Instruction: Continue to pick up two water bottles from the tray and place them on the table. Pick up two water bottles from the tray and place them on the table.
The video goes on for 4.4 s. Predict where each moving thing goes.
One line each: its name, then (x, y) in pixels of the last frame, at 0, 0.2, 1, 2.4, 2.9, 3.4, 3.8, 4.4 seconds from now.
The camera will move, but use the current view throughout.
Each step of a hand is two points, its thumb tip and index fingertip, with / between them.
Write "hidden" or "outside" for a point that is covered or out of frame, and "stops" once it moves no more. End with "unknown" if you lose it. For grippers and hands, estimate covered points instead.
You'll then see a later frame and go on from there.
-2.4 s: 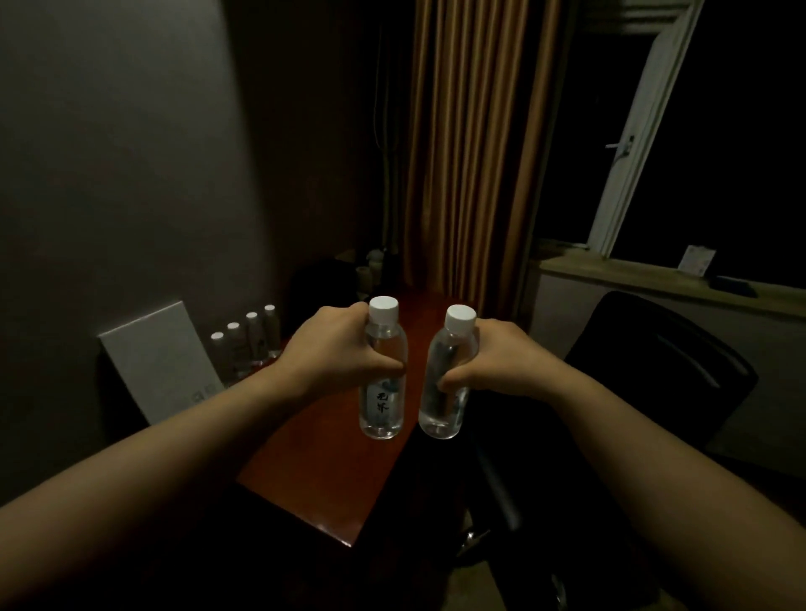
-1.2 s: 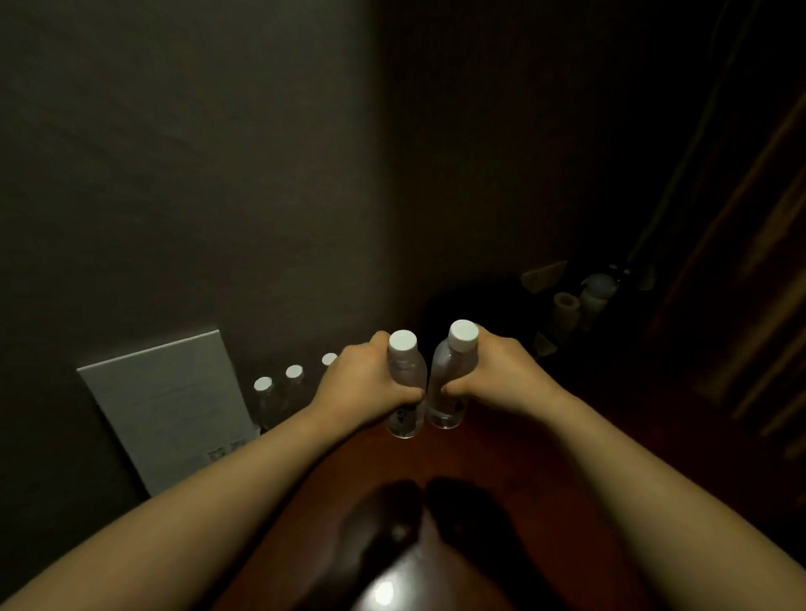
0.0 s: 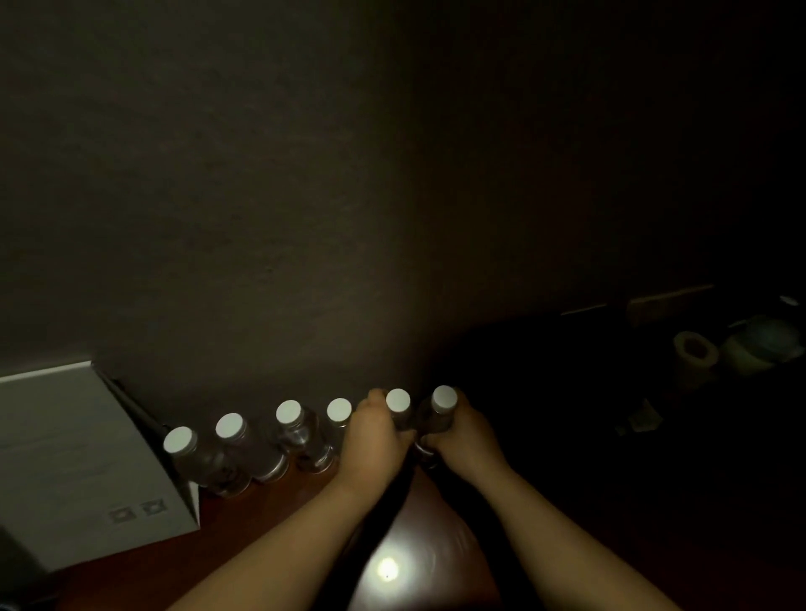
left hand: (415, 434)/(393, 405) (411, 430)/(388, 399) (407, 458)/(388, 397) unknown
right hand: (425, 435)/(426, 411) (417, 434)/(423, 407) (422, 467)/(435, 399) unknown

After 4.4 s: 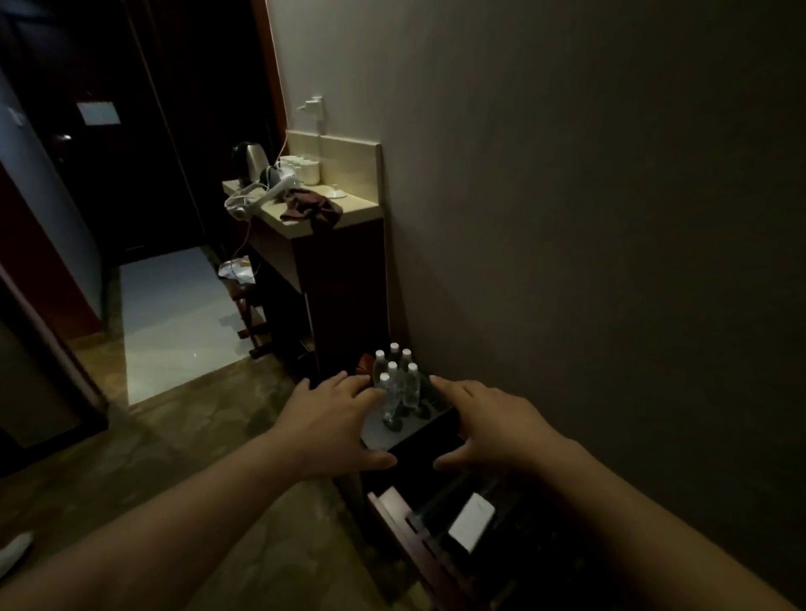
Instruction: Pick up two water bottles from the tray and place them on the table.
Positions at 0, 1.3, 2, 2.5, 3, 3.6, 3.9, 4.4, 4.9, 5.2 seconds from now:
clear water bottle with white cap: (379, 368) (379, 368) (379, 368) (381, 370) (373, 349) (355, 269) (343, 272) (299, 402) outside hidden
clear water bottle with white cap: (389, 403) (389, 403) (389, 403) (388, 401) (380, 380) (374, 291) (365, 291) (290, 520) hidden hidden
left hand: (399, 457)/(389, 382) (352, 320)/(366, 299) (377, 370)/(381, 356) (384, 374)/(385, 364) (372, 354)/(376, 345) (354, 271)/(364, 263) (343, 278)/(358, 263) (289, 423)/(327, 397) unknown
right hand: (432, 463)/(429, 369) (351, 335)/(385, 322) (373, 394)/(400, 389) (375, 395)/(393, 394) (366, 376)/(383, 372) (361, 286)/(381, 276) (346, 285)/(369, 269) (253, 457)/(313, 457) unknown

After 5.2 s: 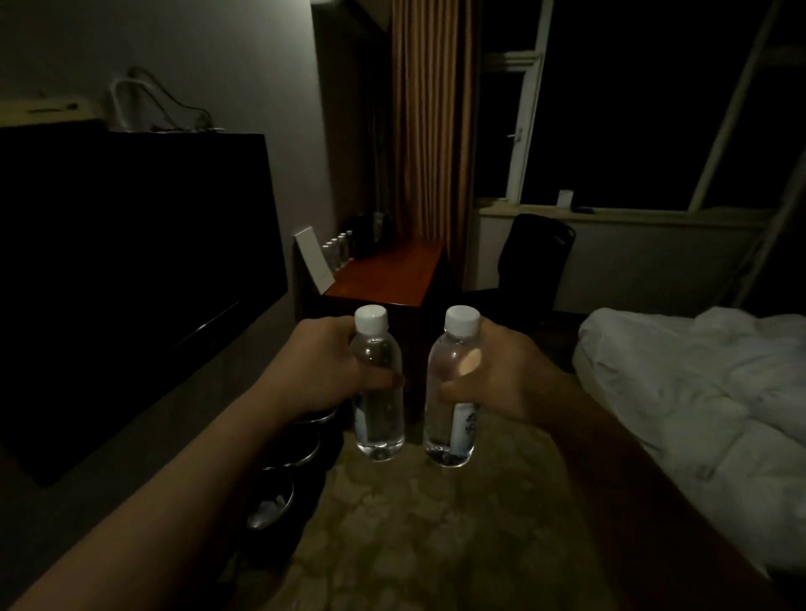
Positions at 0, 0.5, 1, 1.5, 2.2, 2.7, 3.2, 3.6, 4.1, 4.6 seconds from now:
clear water bottle with white cap: (377, 384) (403, 292) (442, 244) (439, 221) (386, 203) (363, 208) (351, 224) (344, 237) stops
clear water bottle with white cap: (455, 387) (456, 298) (475, 243) (463, 220) (403, 206) (378, 206) (360, 217) (348, 234) stops
left hand: (395, 379)/(386, 353) (415, 289)/(410, 275) (451, 241)/(446, 232) (446, 221)/(442, 213) (393, 202)/(384, 200) (365, 214)/(353, 213) (349, 238)/(338, 238) (344, 251)/(333, 253) stops
right hand: (434, 391)/(444, 340) (442, 297)/(450, 270) (467, 244)/(470, 224) (457, 221)/(458, 204) (398, 209)/(398, 197) (375, 212)/(370, 203) (357, 231)/(350, 226) (346, 251)/(339, 248) (342, 259)/(336, 256) (347, 258)/(335, 253)

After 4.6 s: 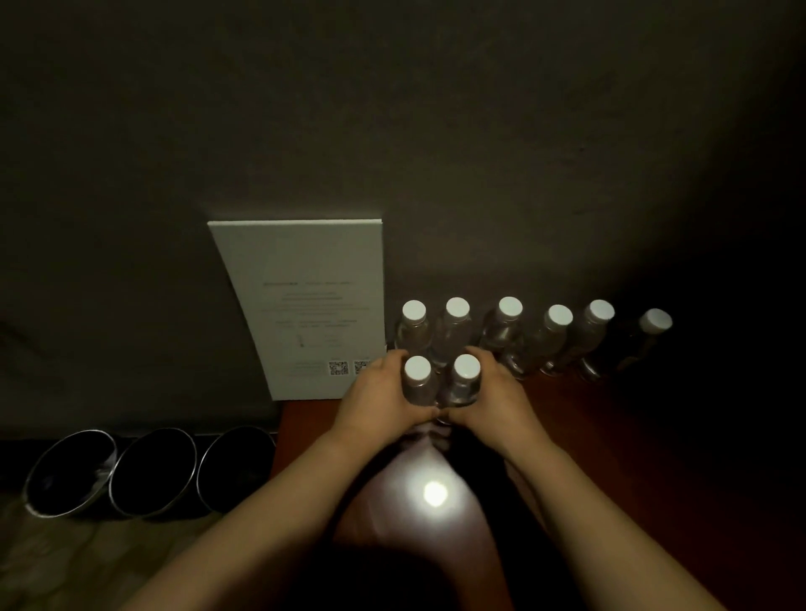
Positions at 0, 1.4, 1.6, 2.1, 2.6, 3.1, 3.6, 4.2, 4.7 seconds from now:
clear water bottle with white cap: (419, 388) (409, 402) stops

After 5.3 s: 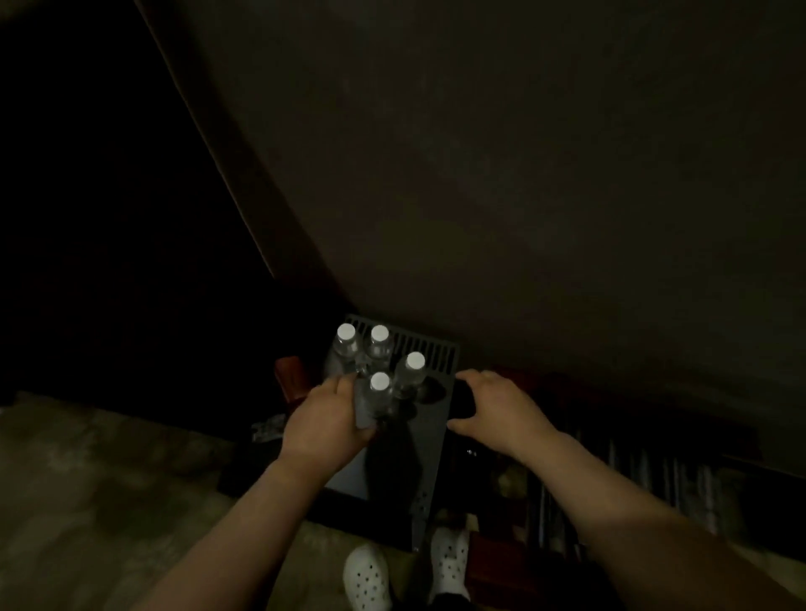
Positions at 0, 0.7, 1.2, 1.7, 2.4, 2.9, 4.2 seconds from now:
clear water bottle with white cap: (380, 397) (381, 392) (389, 382) (554, 350) hidden hidden hidden
clear water bottle with white cap: (408, 377) (411, 371) (429, 370) (648, 369) hidden hidden hidden
left hand: (381, 425)/(357, 374) (397, 400)/(377, 374) (408, 398)/(386, 367) (585, 416)/(545, 337) unknown
right hand: (445, 423)/(452, 375) (398, 390)/(414, 364) (416, 388)/(433, 359) (618, 402)/(644, 353) unknown

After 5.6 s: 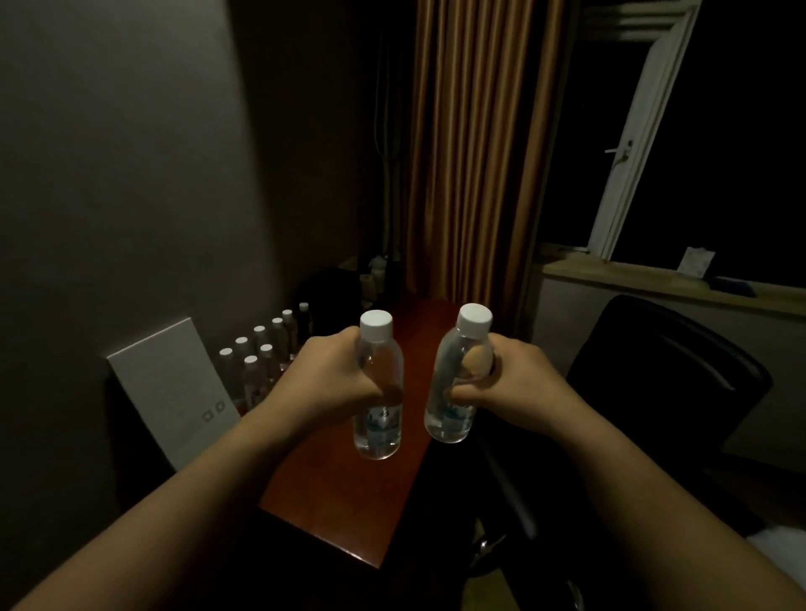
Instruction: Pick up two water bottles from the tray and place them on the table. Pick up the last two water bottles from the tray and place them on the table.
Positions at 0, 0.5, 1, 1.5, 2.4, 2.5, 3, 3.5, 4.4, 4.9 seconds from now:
clear water bottle with white cap: (378, 385) (368, 317) (333, 285) (304, 309) (291, 351) (291, 352) (290, 343) (290, 343) hidden hidden
clear water bottle with white cap: (458, 374) (416, 304) (366, 271) (326, 294) (303, 339) (303, 340) (303, 336) (303, 336) hidden hidden
left hand: (399, 387)/(385, 360) (387, 321)/(367, 300) (350, 281)/(324, 273) (317, 302)/(293, 302) (301, 345)/(284, 345) (299, 347)/(282, 347) (308, 343)/(282, 336) (306, 349)/(279, 346) unknown
right hand: (448, 395)/(455, 355) (409, 320)/(413, 302) (365, 283)/(360, 269) (328, 303)/(322, 295) (306, 351)/(296, 343) (305, 352)/(297, 344) (320, 347)/(313, 340) (313, 347)/(288, 337) outside unknown

